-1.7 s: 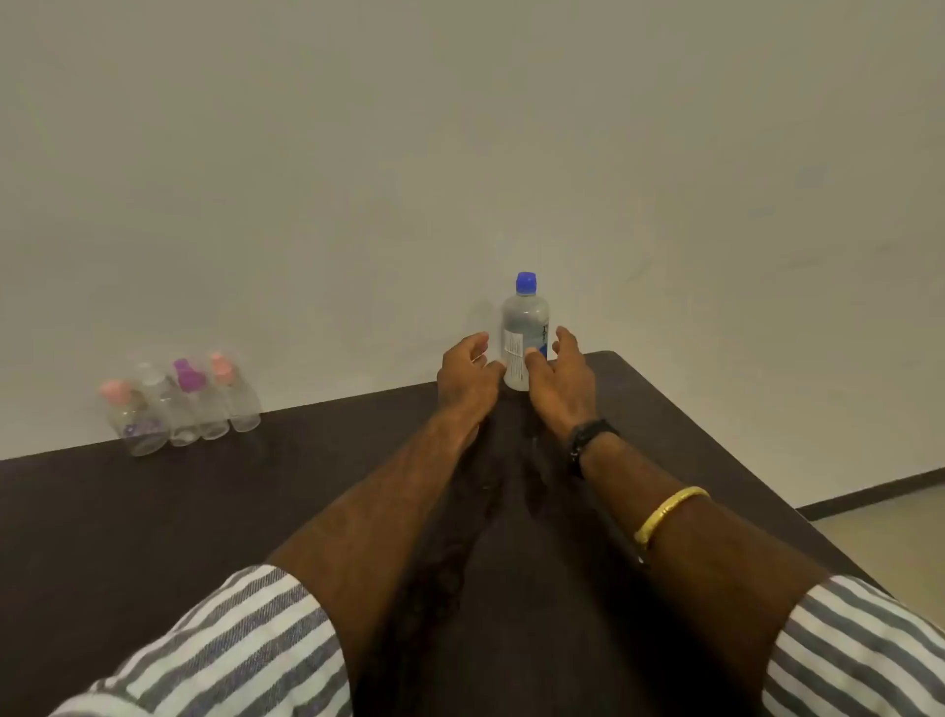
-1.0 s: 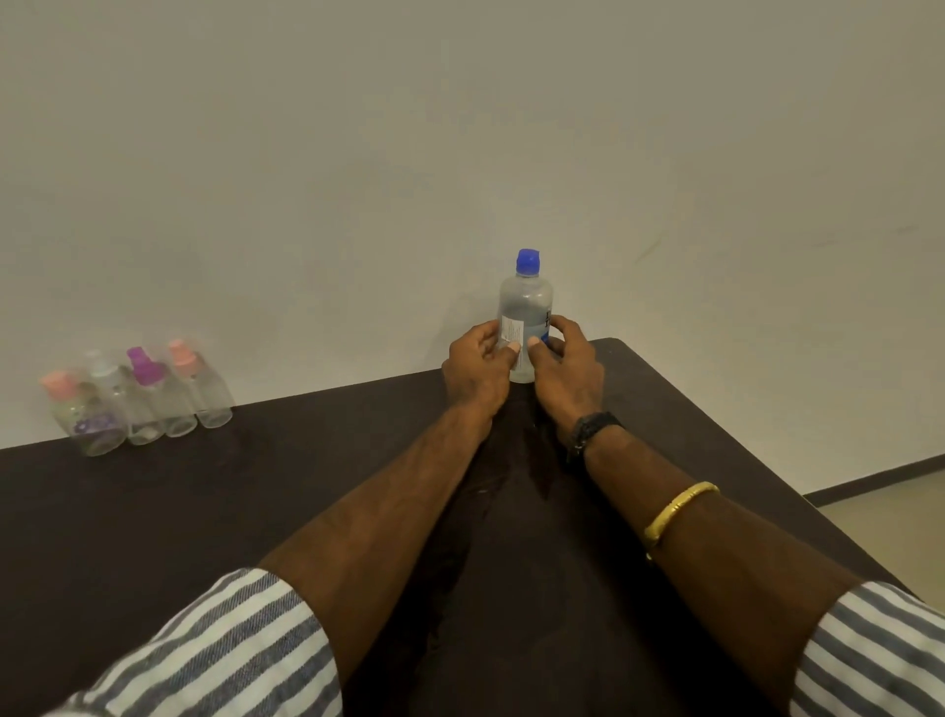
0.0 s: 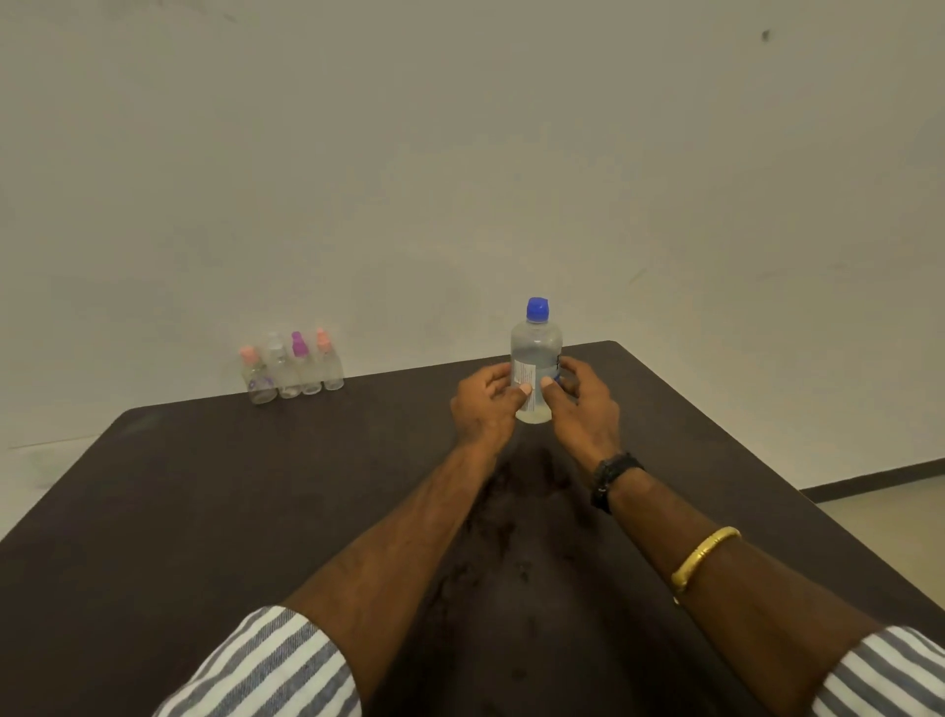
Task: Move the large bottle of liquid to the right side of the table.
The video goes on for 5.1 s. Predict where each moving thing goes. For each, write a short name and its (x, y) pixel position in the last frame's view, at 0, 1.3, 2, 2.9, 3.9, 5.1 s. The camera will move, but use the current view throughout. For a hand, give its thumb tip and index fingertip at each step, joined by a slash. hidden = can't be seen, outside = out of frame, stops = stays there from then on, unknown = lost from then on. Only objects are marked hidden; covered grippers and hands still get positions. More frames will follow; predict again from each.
large clear plastic bottle: (536, 365) (538, 414) (526, 426) stops
blue bottle cap: (537, 309) (539, 353) hidden (536, 359) stops
left hand: (525, 386)/(508, 367) (516, 415)/(497, 397) (478, 383)/(436, 316) (325, 400)/(256, 323) (229, 423)/(196, 408) (277, 391)/(256, 374)
right hand: (548, 377)/(557, 359) (553, 417)/(560, 384) (500, 371)/(540, 296) (349, 392)/(380, 305) (265, 423)/(294, 364) (295, 392)/(308, 368)

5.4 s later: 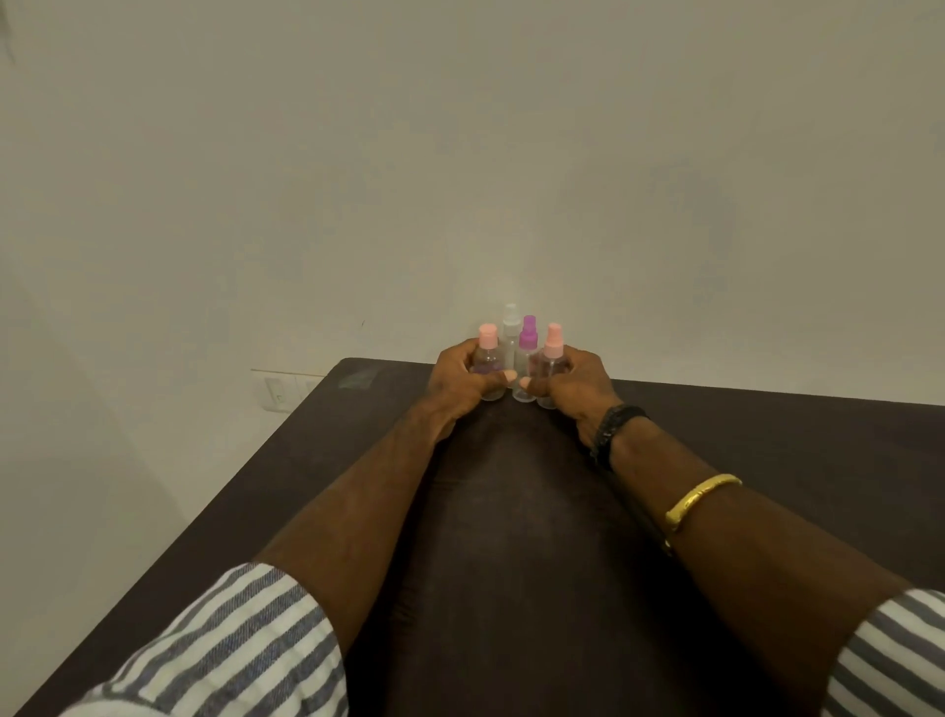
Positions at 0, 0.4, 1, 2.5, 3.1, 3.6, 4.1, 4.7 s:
small clear bottle for pink sprayer: (551, 373) (557, 379) (613, 450) (679, 569) (681, 576) stops
pink spray cap with tube: (554, 342) (560, 346) (614, 399) (681, 504) (690, 515) stops
small spray bottle with purple top: (527, 359) (532, 366) (572, 429) (608, 533) stops
small spray bottle with white top: (509, 343) (513, 351) (540, 410) (553, 544) stops
short small bottle with pink cap: (489, 362) (484, 366) (498, 425) (492, 551) (498, 576) stops
left hand: (514, 379)/(497, 349) (512, 377)/(495, 353) (538, 444)/(516, 407) (549, 576)/(486, 492) (578, 490)/(493, 397) (704, 480)/(604, 379) outside/(811, 397) outside
right hand: (520, 387)/(532, 362) (527, 397)/(534, 366) (570, 472)/(571, 428) (623, 578)/(672, 513) (693, 529)/(748, 449) (786, 525)/(862, 437) outside outside

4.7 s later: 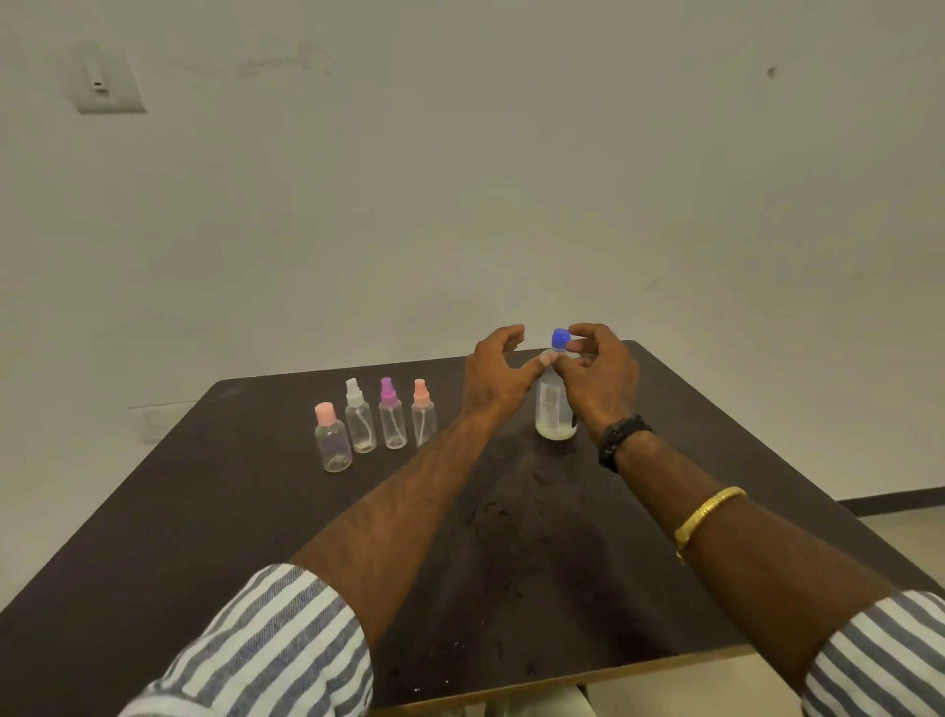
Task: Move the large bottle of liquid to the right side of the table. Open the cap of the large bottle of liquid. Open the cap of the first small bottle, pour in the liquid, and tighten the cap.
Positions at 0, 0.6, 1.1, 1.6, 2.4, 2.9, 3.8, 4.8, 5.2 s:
blue bottle cap: (561, 339) (561, 339) (577, 330) (591, 402) (583, 455) stops
small clear bottle for pink sprayer: (424, 420) (424, 420) (424, 420) (424, 420) (424, 420) (424, 420) (423, 422) (465, 428) (490, 446)
pink spray cap with tube: (421, 392) (421, 392) (421, 392) (421, 392) (421, 392) (421, 392) (420, 394) (465, 394) (492, 403)
left hand: (553, 354)/(520, 327) (542, 381)/(539, 334) (545, 372)/(534, 328) (548, 407)/(527, 367) (555, 452)/(539, 414) (525, 438)/(510, 404) (423, 428)/(409, 408) (473, 429)/(454, 413) (500, 447)/(477, 420)
right hand: (555, 353)/(571, 330) (557, 347)/(568, 325) (576, 337)/(586, 319) (589, 408)/(600, 391) (576, 459)/(590, 449) (549, 439)/(558, 423) (437, 426)/(453, 394) (468, 433)/(474, 407) (471, 406)/(488, 398)

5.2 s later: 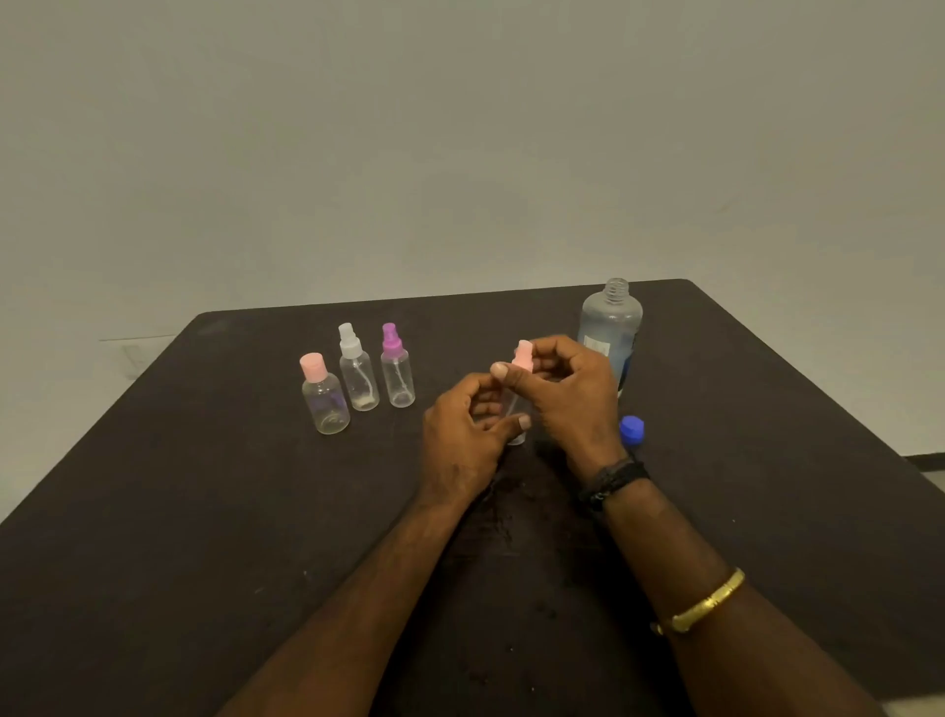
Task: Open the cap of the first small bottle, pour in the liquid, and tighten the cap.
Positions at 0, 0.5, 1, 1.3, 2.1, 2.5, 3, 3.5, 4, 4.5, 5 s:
small clear bottle for pink sprayer: (517, 409) (517, 412) (515, 405) (516, 409) (512, 402) (509, 402) (489, 390) (496, 390) stops
pink spray cap with tube: (523, 358) (528, 363) (521, 356) (524, 360) (537, 331) (565, 310) (565, 364) (551, 400) (550, 407) (555, 420) (555, 420)
left hand: (531, 415)/(504, 379) (526, 420)/(510, 383) (523, 416)/(509, 374) (523, 416)/(511, 377) (514, 416)/(506, 377) (514, 415)/(504, 376) (501, 402)/(481, 369) (507, 403)/(486, 370) stops
right hand: (497, 364)/(519, 353) (500, 371)/(519, 340) (507, 369)/(523, 325) (502, 371)/(522, 327) (528, 343)/(546, 303) (553, 319)/(581, 280) (551, 358)/(560, 353) (543, 397)/(562, 400) (542, 407)/(563, 405) (574, 342)/(584, 341) (571, 348)/(634, 313)

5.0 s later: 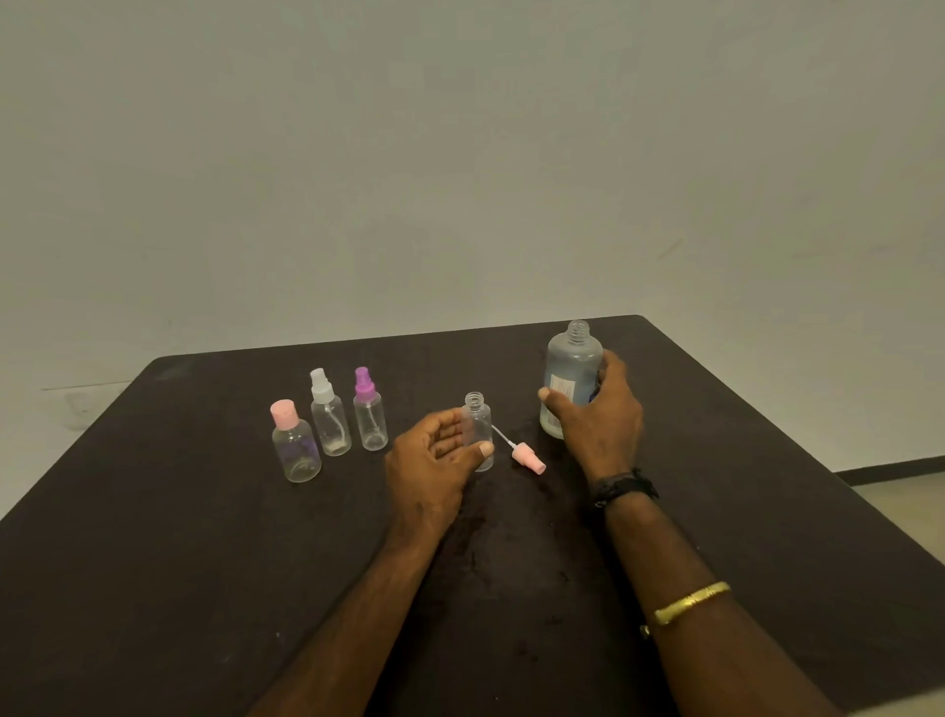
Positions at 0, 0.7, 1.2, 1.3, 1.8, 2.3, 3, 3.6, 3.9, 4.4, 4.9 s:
large clear plastic bottle: (570, 380) (557, 377) (538, 375) (536, 375) (539, 379) (538, 381) (541, 377) stops
right hand: (541, 387)/(597, 352) (535, 389)/(576, 346) (535, 401)/(555, 338) (539, 401)/(553, 338) (551, 402)/(554, 338) (555, 393)/(550, 337) (561, 387)/(551, 335) stops

